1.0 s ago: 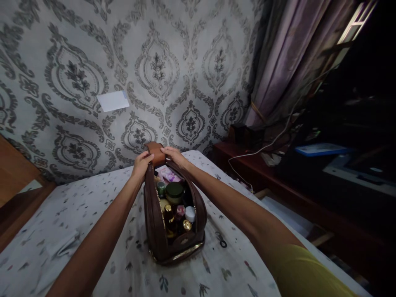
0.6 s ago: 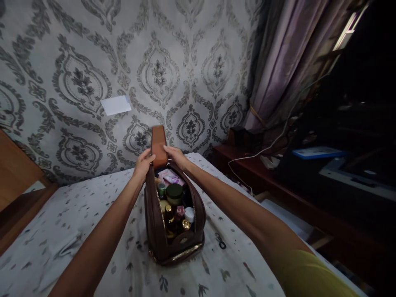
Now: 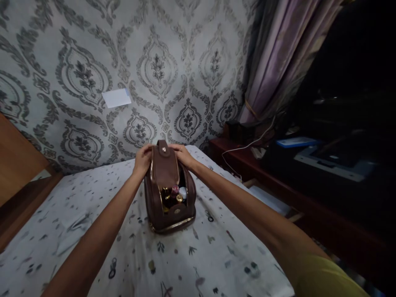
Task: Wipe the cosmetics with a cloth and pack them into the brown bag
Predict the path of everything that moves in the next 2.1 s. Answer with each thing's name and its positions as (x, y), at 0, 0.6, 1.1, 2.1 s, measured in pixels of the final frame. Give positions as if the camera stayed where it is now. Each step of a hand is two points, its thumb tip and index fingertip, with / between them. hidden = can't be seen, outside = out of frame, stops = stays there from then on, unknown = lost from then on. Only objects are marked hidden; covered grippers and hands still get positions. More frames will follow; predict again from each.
left hand: (156, 145)/(156, 144) (159, 168)/(164, 162) (159, 182)/(164, 177) (171, 205)/(161, 178)
right hand: (165, 151)/(163, 151) (171, 166)/(165, 158) (177, 189)/(172, 169) (192, 201)/(189, 172)

